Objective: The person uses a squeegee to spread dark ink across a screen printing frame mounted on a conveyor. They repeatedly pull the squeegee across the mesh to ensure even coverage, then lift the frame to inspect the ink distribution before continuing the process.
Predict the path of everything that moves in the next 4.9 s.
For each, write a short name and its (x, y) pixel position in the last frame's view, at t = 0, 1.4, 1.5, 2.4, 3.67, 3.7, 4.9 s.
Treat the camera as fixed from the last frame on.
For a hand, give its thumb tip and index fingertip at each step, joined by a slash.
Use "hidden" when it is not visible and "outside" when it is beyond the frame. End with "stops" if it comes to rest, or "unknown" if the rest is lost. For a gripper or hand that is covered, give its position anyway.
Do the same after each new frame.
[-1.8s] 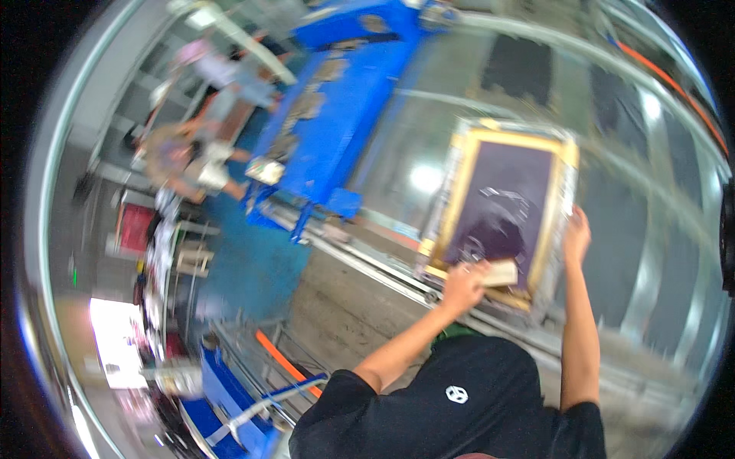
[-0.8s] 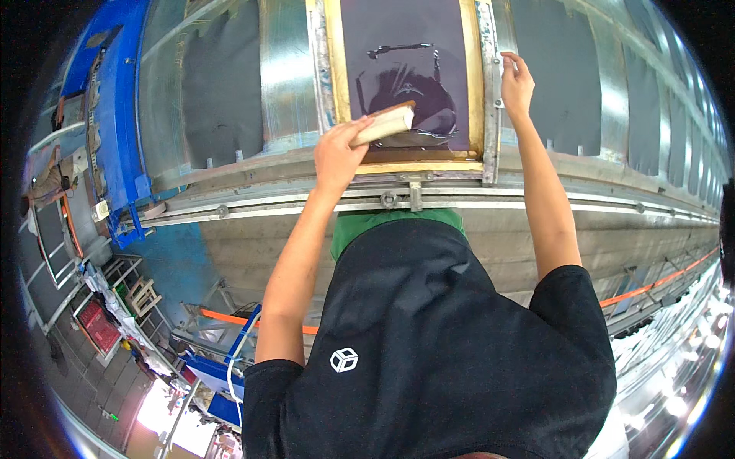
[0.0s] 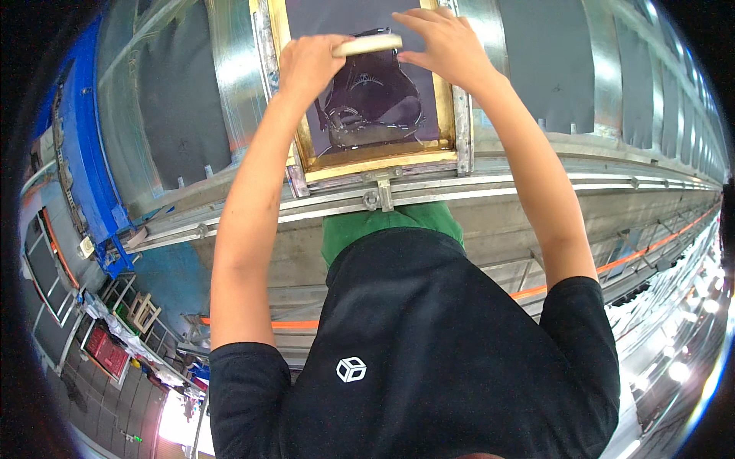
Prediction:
screen printing frame with purple mesh: (365, 69) (349, 39) (333, 35) (91, 306) (99, 279) (95, 273) (57, 149)
wooden squeegee with orange blade: (367, 46) (317, 118) (297, 109) (128, 327) (120, 296) (116, 292) (62, 163)
left hand: (340, 55)/(351, 39) (310, 136)/(299, 127) (281, 123)/(284, 116) (132, 341)/(132, 328) (119, 303)/(123, 299) (115, 299)/(119, 294) (58, 169)/(63, 164)
right hand: (402, 46)/(397, 21) (496, 24)/(487, 20) (501, 12)/(491, 5) (61, 250)/(56, 219) (87, 256)/(90, 255) (85, 250)/(88, 250) (62, 137)/(64, 139)

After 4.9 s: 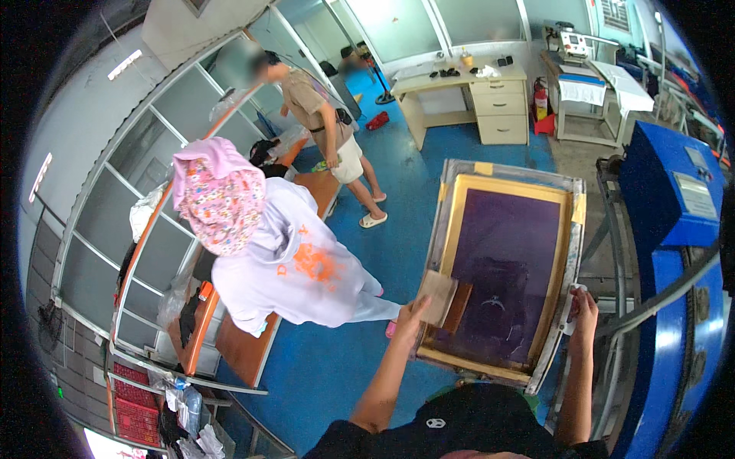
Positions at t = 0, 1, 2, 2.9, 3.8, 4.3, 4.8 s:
screen printing frame with purple mesh: (501, 275) (503, 128) (625, 110) (708, 152) hidden hidden hidden
wooden squeegee with orange blade: (443, 302) (464, 150) (591, 98) (685, 122) hidden hidden hidden
left hand: (426, 299)/(429, 300) (454, 146)/(457, 156) (587, 87)/(586, 97) (684, 111)/(683, 120) unknown
right hand: (581, 289)/(571, 294) (562, 129)/(558, 134) (662, 133)/(658, 134) unknown

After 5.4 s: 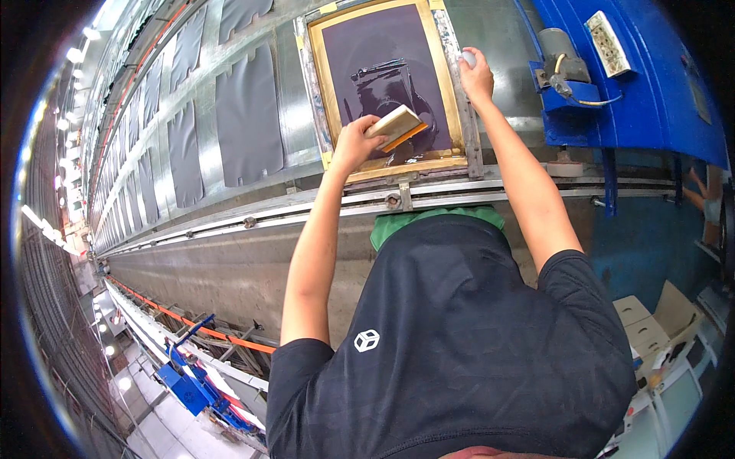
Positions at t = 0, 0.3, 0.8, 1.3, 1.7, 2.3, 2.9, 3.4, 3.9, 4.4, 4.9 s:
screen printing frame with purple mesh: (387, 86) (388, 86) (384, 85) (384, 85) (384, 85) (384, 85) (384, 85) (384, 85) (387, 86) (351, 90) (269, 123)
wooden squeegee with orange blade: (396, 127) (402, 141) (386, 71) (400, 127) (395, 112) (397, 144) (400, 187) (360, 139) (424, 149) (363, 162) (277, 187)
left hand: (385, 138)/(380, 123) (389, 147)/(394, 132) (374, 82)/(377, 68) (376, 139)/(389, 120) (374, 125)/(382, 110) (384, 162)/(387, 140) (380, 206)/(386, 180) (365, 155)/(356, 147) (408, 161)/(421, 143) (347, 179)/(349, 157) (266, 199)/(268, 183)
right hand: (460, 60)/(464, 51) (459, 68)/(464, 55) (399, 72)/(393, 55) (423, 136)/(409, 116) (419, 120)/(408, 102) (420, 123)/(418, 96) (425, 205)/(408, 185) (403, 174)/(401, 153) (457, 59)/(460, 53) (427, 41)/(425, 38) (328, 87)/(330, 84)

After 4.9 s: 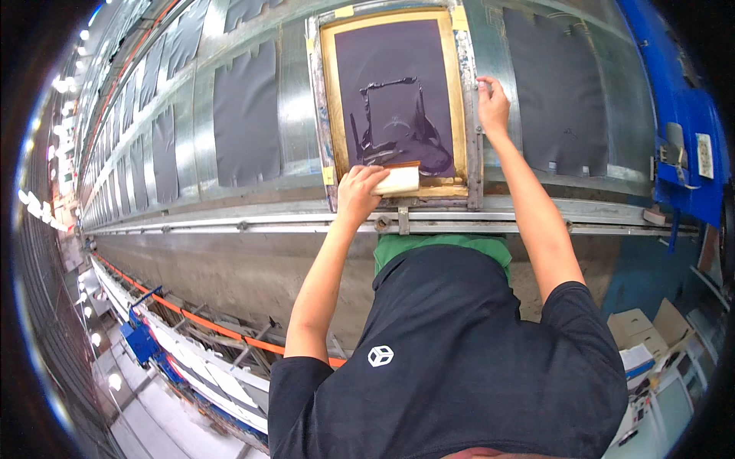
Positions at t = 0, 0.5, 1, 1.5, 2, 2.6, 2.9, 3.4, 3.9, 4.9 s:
screen printing frame with purple mesh: (394, 99) (392, 104) (391, 101) (391, 101) (391, 101) (388, 98) (305, 108) (283, 123) (276, 123) (276, 123)
wooden squeegee with orange blade: (396, 179) (398, 190) (396, 106) (394, 115) (400, 168) (400, 173) (317, 173) (270, 192) (260, 133) (276, 171)
left hand: (376, 191)/(387, 172) (374, 199)/(391, 185) (374, 113)/(387, 100) (370, 123)/(380, 110) (378, 174)/(390, 162) (378, 193)/(390, 171) (304, 194)/(307, 172) (258, 203)/(262, 189) (252, 142)/(256, 130) (259, 176)/(267, 166)
right hand: (481, 84)/(479, 81) (475, 88)/(475, 83) (417, 112)/(408, 98) (415, 124)/(407, 107) (417, 183)/(415, 158) (475, 68)/(477, 68) (376, 75)/(380, 74) (326, 100)/(330, 97) (268, 144)/(266, 120) (288, 180)/(283, 166)

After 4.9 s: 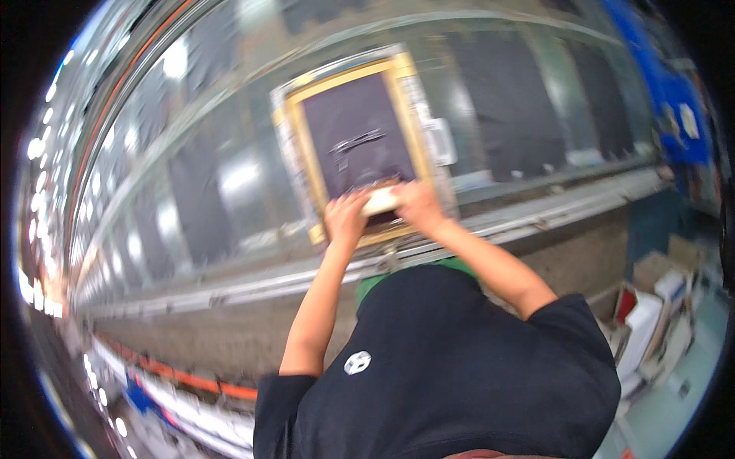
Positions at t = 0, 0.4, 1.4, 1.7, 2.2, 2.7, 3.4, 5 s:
screen printing frame with purple mesh: (361, 145) (357, 149) (214, 212) (216, 215) (209, 222) stops
wooden squeegee with orange blade: (380, 199) (374, 207) (237, 260) (240, 275) (215, 217) (226, 244) (235, 257) (170, 249)
left hand: (355, 209)/(364, 196) (354, 227)/(363, 206) (234, 276)/(229, 261) (235, 290)/(231, 276) (209, 227)/(211, 215) (217, 252)/(218, 242) (228, 267)/(228, 255) (167, 258)/(166, 251)
right hand: (398, 206)/(391, 192) (417, 118)/(418, 112) (249, 183)/(253, 180) (251, 184)/(253, 179) (224, 217)/(216, 206) (241, 248)/(230, 235) (254, 203)/(260, 189) (174, 252)/(167, 236)

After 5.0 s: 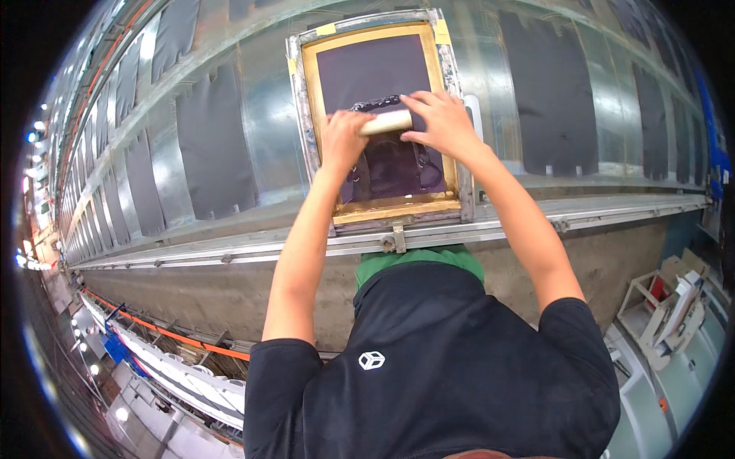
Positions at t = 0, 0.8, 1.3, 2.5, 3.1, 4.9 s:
screen printing frame with purple mesh: (379, 116) (379, 116) (379, 116) (243, 150) (236, 153) (173, 176)
wooden squeegee with orange blade: (386, 122) (390, 124) (395, 175) (253, 223) (239, 164) (191, 221)
left hand: (362, 137)/(373, 123) (364, 133)/(375, 122) (373, 188)/(384, 168) (245, 236)/(243, 221) (231, 176)/(234, 164) (190, 236)/(184, 221)
right hand: (416, 126)/(415, 95) (413, 135)/(405, 118) (463, 100)/(469, 91) (293, 120)/(298, 115) (254, 175)/(246, 159) (201, 149)/(206, 144)

